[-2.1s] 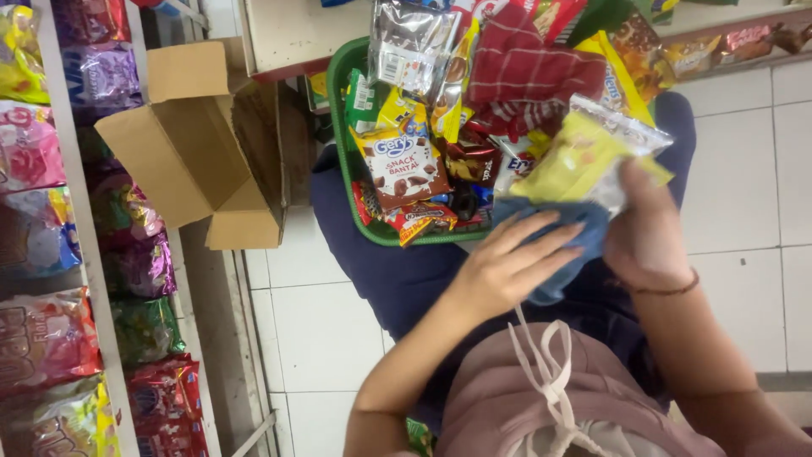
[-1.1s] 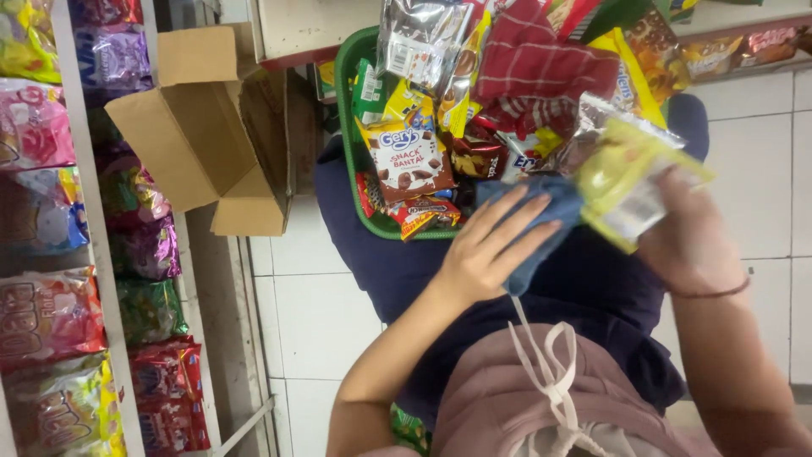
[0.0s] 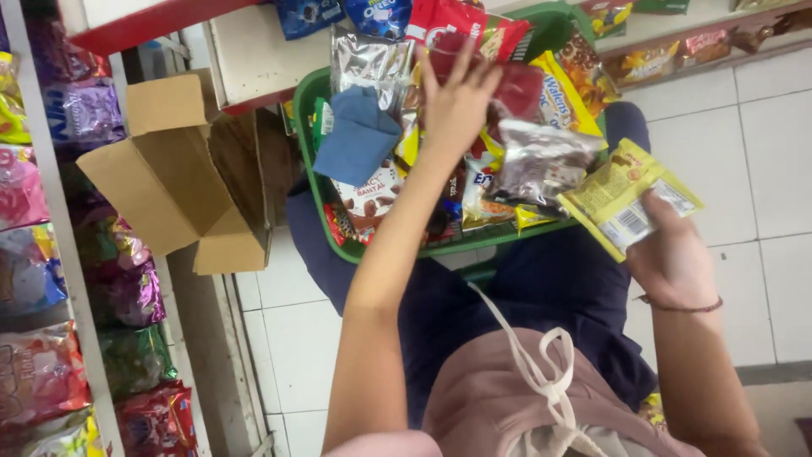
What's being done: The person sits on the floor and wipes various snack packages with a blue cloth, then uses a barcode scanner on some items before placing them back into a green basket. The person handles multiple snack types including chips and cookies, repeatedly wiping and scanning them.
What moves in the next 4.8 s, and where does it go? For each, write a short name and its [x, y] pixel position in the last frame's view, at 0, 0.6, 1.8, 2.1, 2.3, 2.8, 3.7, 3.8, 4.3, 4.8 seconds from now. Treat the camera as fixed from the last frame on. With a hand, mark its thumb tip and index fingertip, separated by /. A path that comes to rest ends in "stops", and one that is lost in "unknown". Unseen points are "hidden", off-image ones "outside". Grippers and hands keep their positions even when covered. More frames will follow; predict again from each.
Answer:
small yellow snack packet: [629, 199] hidden [583, 148] [592, 186] [616, 165] [684, 166] [608, 174] [609, 181] [570, 241] [504, 280]
red checked cloth: [495, 79] [556, 187] [539, 174] [534, 178] [554, 183] [507, 98] [497, 108] stops
black barcode scanner: [451, 213] [451, 213] [451, 213] [451, 213] [451, 213] [451, 213] [471, 212] [470, 211] [493, 255] [472, 191]
left hand: [483, 94]/[504, 73] [580, 282]/[594, 202] [558, 218]/[535, 173] [564, 240]/[564, 185] [581, 253]/[574, 183] [486, 108]/[508, 64] [447, 209]/[448, 206] [449, 210]/[449, 200] [452, 248]/[464, 219] [443, 219]/[465, 201]
right hand: [649, 194]/[637, 164] [604, 196]/[574, 166] [601, 127]/[570, 112] [595, 156]/[558, 145] [618, 163]/[569, 141] [762, 146]/[663, 124] [611, 188]/[602, 154] [610, 200]/[605, 160] [584, 260]/[540, 214] [524, 298]/[502, 270]

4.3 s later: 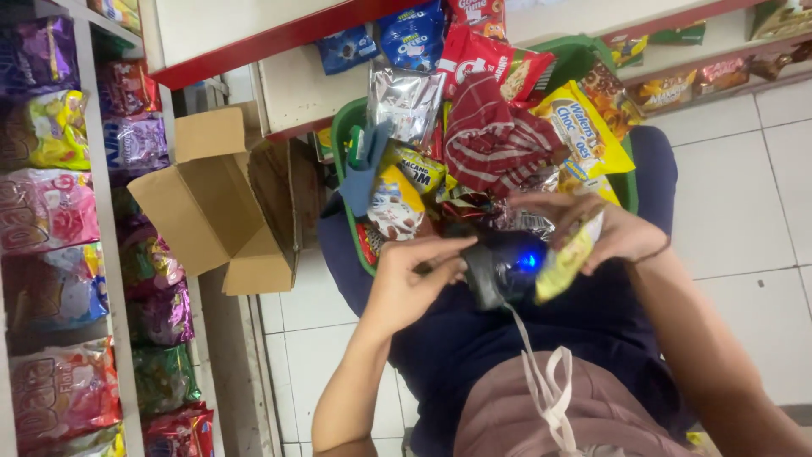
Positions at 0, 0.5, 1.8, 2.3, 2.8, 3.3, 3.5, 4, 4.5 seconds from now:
small yellow snack packet: [570, 256] [508, 296] [572, 192] [599, 180] [628, 173] [611, 175] [612, 180] [634, 134] [651, 26]
black barcode scanner: [497, 267] [476, 209] [554, 321] [482, 230] [494, 203] stops
left hand: [457, 263]/[469, 236] [448, 237]/[469, 221] [557, 356]/[556, 317] [482, 259]/[464, 226] [575, 253]/[571, 181] [774, 392]/[787, 236] [732, 286]/[759, 177] [626, 156]/[621, 109] [530, 85]/[530, 70]
right hand: [584, 274]/[540, 231] [528, 314]/[506, 288] [605, 191]/[576, 177] [611, 183]/[591, 177] [643, 177]/[620, 180] [620, 184]/[597, 180] [623, 187]/[599, 186] [628, 189]/[650, 132] [657, 36]/[646, 35]

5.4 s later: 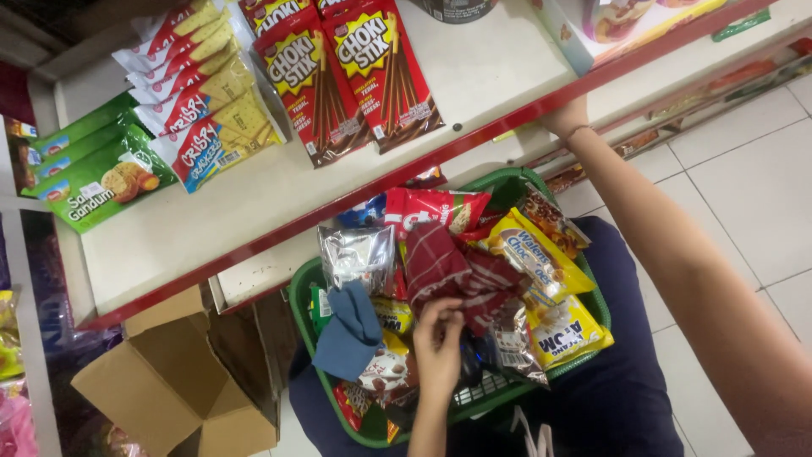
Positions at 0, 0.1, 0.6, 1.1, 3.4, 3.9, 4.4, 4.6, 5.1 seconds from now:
small yellow snack packet: [505, 133] [502, 133] [506, 110] stops
blue cloth: [348, 331] [348, 331] [348, 331] [348, 331] hidden hidden [494, 350] [512, 370] [476, 393]
red checked cloth: [459, 273] [456, 274] [444, 270] [394, 260] [395, 293] stops
Gery Snack Bantal bag: [387, 367] [387, 367] [387, 367] [387, 367] [373, 339] [445, 361] [550, 405] [561, 420] [642, 340]
left hand: [458, 315]/[459, 304] [465, 318]/[465, 304] [450, 315]/[438, 288] [392, 312]/[383, 298] unknown
right hand: [527, 101]/[539, 78] [524, 104]/[534, 85] [581, 203]/[602, 188] [564, 311]/[577, 296] [395, 345]/[382, 300] [460, 391]/[465, 331] [556, 438]/[557, 363] [568, 434]/[567, 370] [639, 345]/[640, 323]

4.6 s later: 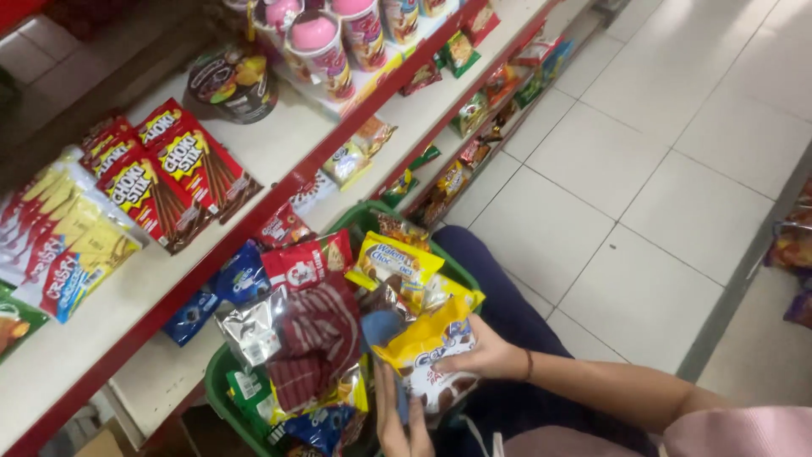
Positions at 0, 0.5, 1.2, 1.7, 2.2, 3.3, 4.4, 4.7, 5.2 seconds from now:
blue cloth: [384, 343] [362, 375] [390, 349] [383, 385] [383, 385] hidden [338, 426] [334, 420] outside
Gery Snack Bantal bag: [434, 361] [455, 274] [456, 255] [462, 246] [462, 251] [458, 252] [417, 281] [373, 323] [364, 341]
blue Mini Oreo packet: [320, 429] [320, 429] [320, 429] [320, 429] [320, 429] [320, 429] [299, 429] [299, 430] [259, 452]
silver foil snack packet: [387, 302] [387, 302] [387, 302] [326, 320] [277, 354] [277, 354] hidden hidden hidden
left hand: [409, 395]/[383, 362] [382, 410]/[373, 375] [417, 349]/[372, 310] [349, 326]/[321, 308] [381, 355]/[370, 324] [354, 313]/[340, 313] [313, 413]/[311, 414] [311, 424]/[306, 426] outside
right hand: [441, 368]/[426, 321] [462, 274]/[457, 259] [468, 248]/[464, 231] [476, 236]/[474, 217] [471, 244]/[469, 224] [467, 246]/[465, 228] [438, 277]/[442, 245] [379, 317]/[377, 289] [375, 331]/[378, 274]

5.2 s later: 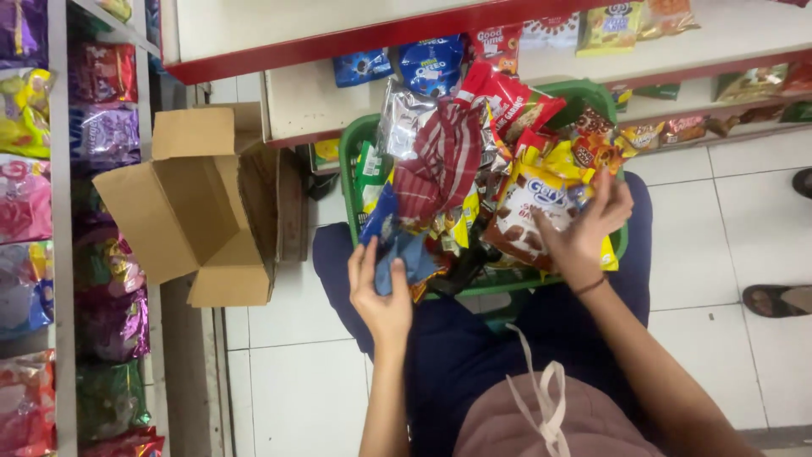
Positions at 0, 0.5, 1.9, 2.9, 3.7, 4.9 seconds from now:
blue cloth: [403, 258] [506, 299] [413, 238] stops
Gery Snack Bantal bag: [535, 213] [514, 224] stops
blue Mini Oreo packet: [378, 216] [493, 235] [508, 244] [452, 177] [334, 88] [366, 74]
left hand: [395, 261]/[373, 238] [500, 301]/[492, 258] [493, 245]/[479, 224] [420, 166]/[420, 171] [349, 77]/[327, 66] [377, 75]/[338, 62]
right hand: [535, 213]/[616, 170] [517, 274]/[526, 214] [510, 267]/[516, 250] [526, 177]/[502, 196] [582, 182]/[560, 180] [566, 164]/[547, 166]

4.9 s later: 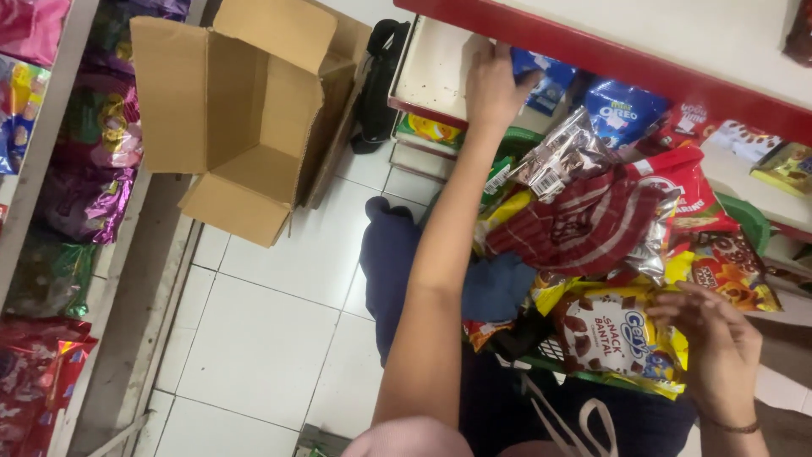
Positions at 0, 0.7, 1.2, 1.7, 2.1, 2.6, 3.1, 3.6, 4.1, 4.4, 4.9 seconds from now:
blue Mini Oreo packet: [538, 70] [539, 64] [541, 68] [550, 75] [546, 72] [543, 68] [544, 68] [533, 71] [541, 89] stops
left hand: [541, 74]/[508, 34] [554, 77]/[502, 43] [552, 76]/[505, 40] [565, 86]/[520, 43] [559, 89]/[537, 47] [555, 91]/[528, 58] [553, 89]/[530, 63] [552, 70]/[518, 44] [530, 226]/[524, 196] [513, 257]/[508, 227] [509, 323]/[493, 272]
right hand: [709, 301]/[679, 288] [711, 297]/[683, 282] [707, 294]/[681, 279] [643, 126]/[653, 106] [567, 80]/[570, 45] [563, 83]/[569, 51] [560, 75]/[562, 52] [575, 103]/[575, 73] [616, 245]/[633, 206] [604, 244]/[617, 225] [622, 275]/[620, 254]

